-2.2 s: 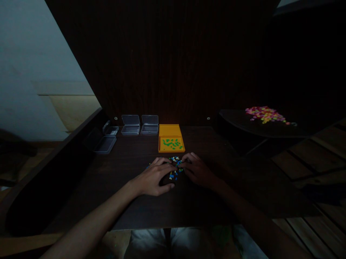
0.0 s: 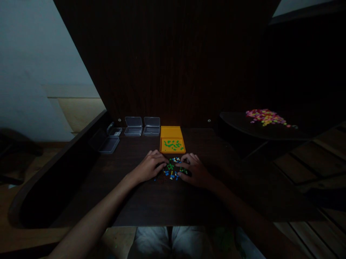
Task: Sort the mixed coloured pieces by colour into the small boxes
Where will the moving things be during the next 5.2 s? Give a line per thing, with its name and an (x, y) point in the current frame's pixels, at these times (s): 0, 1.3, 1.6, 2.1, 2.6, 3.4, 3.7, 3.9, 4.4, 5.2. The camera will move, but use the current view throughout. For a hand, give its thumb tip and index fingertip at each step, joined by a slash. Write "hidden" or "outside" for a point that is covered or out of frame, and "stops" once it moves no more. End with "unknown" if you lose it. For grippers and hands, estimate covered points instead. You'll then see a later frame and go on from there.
right hand: (178, 174)/(176, 167) (173, 170)/(170, 169) (172, 170)/(171, 168) (173, 169)/(171, 168) (172, 168)/(171, 166) (173, 166)/(172, 167) (173, 164)/(171, 165) (174, 152)/(172, 153) (171, 146)/(168, 145) (175, 168)/(172, 168)

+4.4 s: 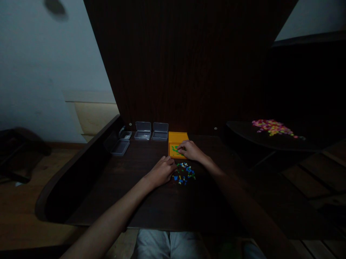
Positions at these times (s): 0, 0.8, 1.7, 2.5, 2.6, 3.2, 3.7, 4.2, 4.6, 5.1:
left hand: (175, 169)/(174, 173) (174, 168)/(174, 170) (173, 167)/(174, 170) (174, 168)/(175, 171) (174, 168)/(175, 170) (174, 169)/(175, 172) (171, 169)/(174, 172) (174, 155)/(175, 157) (172, 147)/(175, 148) (172, 171)/(173, 168)
right hand: (179, 151)/(176, 150) (183, 172)/(180, 172) (179, 173)/(176, 171) (181, 167)/(179, 169) (184, 159)/(182, 161) (186, 151)/(182, 152) (197, 152)/(192, 155) (196, 155)/(190, 158) (194, 157)/(189, 160) (193, 158)/(189, 162)

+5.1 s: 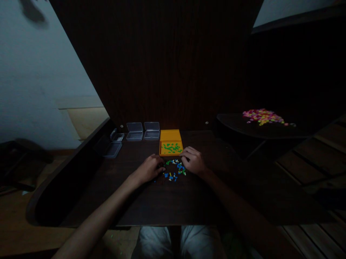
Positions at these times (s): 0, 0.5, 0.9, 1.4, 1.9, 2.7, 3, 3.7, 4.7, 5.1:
left hand: (164, 169)/(165, 166) (161, 168)/(163, 169) (162, 168)/(164, 168) (161, 165)/(165, 170) (161, 149)/(165, 150) (169, 165)/(171, 163) (169, 166)/(171, 162) (166, 157)/(169, 157) (171, 164)/(172, 162) (168, 156)/(169, 157)

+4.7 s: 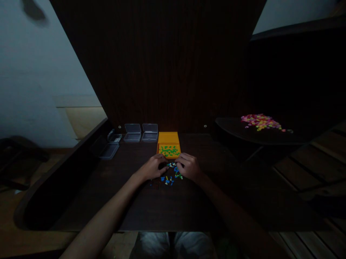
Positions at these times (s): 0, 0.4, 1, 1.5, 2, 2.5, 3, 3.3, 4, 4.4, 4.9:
left hand: (168, 167)/(169, 165) (166, 159)/(166, 160) (165, 157)/(168, 156) (175, 173)/(177, 176) (173, 174)/(177, 177) (173, 174)/(175, 177) (175, 176)/(177, 177) (174, 176)/(175, 178) (176, 179)/(179, 178) (178, 180)/(178, 179) (177, 176)/(176, 178)
right hand: (178, 161)/(175, 165) (180, 160)/(176, 163) (180, 168)/(176, 170) (182, 165)/(178, 168) (186, 164)/(182, 166) (188, 165)/(184, 166) (186, 171)/(184, 172) (186, 175)/(182, 176) (184, 176)/(180, 176) stops

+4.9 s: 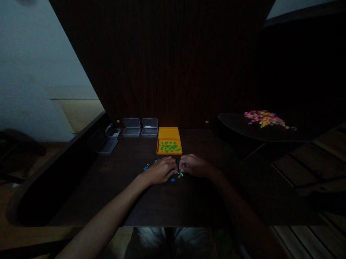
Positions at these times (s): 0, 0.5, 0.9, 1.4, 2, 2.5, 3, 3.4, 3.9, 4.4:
left hand: (178, 172)/(177, 174) (165, 149)/(165, 151) (157, 149)/(163, 145) (168, 159)/(174, 158) (183, 179)/(183, 173) (180, 174)/(179, 174) (164, 146)/(165, 148) (152, 145)/(157, 144) (153, 150)/(158, 149) (152, 150)/(157, 148)
right hand: (183, 170)/(181, 172) (182, 169)/(181, 170) (183, 169)/(182, 170) (184, 165)/(183, 167) (190, 169)/(185, 169) (189, 168)/(184, 170) (184, 157)/(183, 159) (180, 152)/(179, 153) (177, 144)/(174, 145) (186, 152)/(184, 154)

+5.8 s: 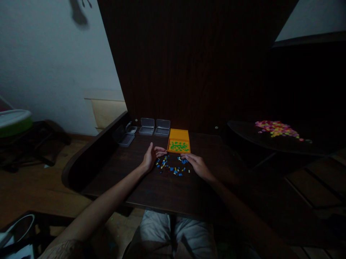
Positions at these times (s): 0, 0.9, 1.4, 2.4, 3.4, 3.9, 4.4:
left hand: (153, 141)/(163, 151) (160, 144)/(166, 154) (167, 145)/(173, 155) (165, 142)/(166, 148) (169, 148)/(170, 144) (168, 148)/(170, 145) (170, 145)/(171, 141)
right hand: (185, 156)/(180, 159) (184, 151)/(176, 157) (183, 150)/(175, 155) (186, 150)/(178, 156) (188, 138)/(189, 135) stops

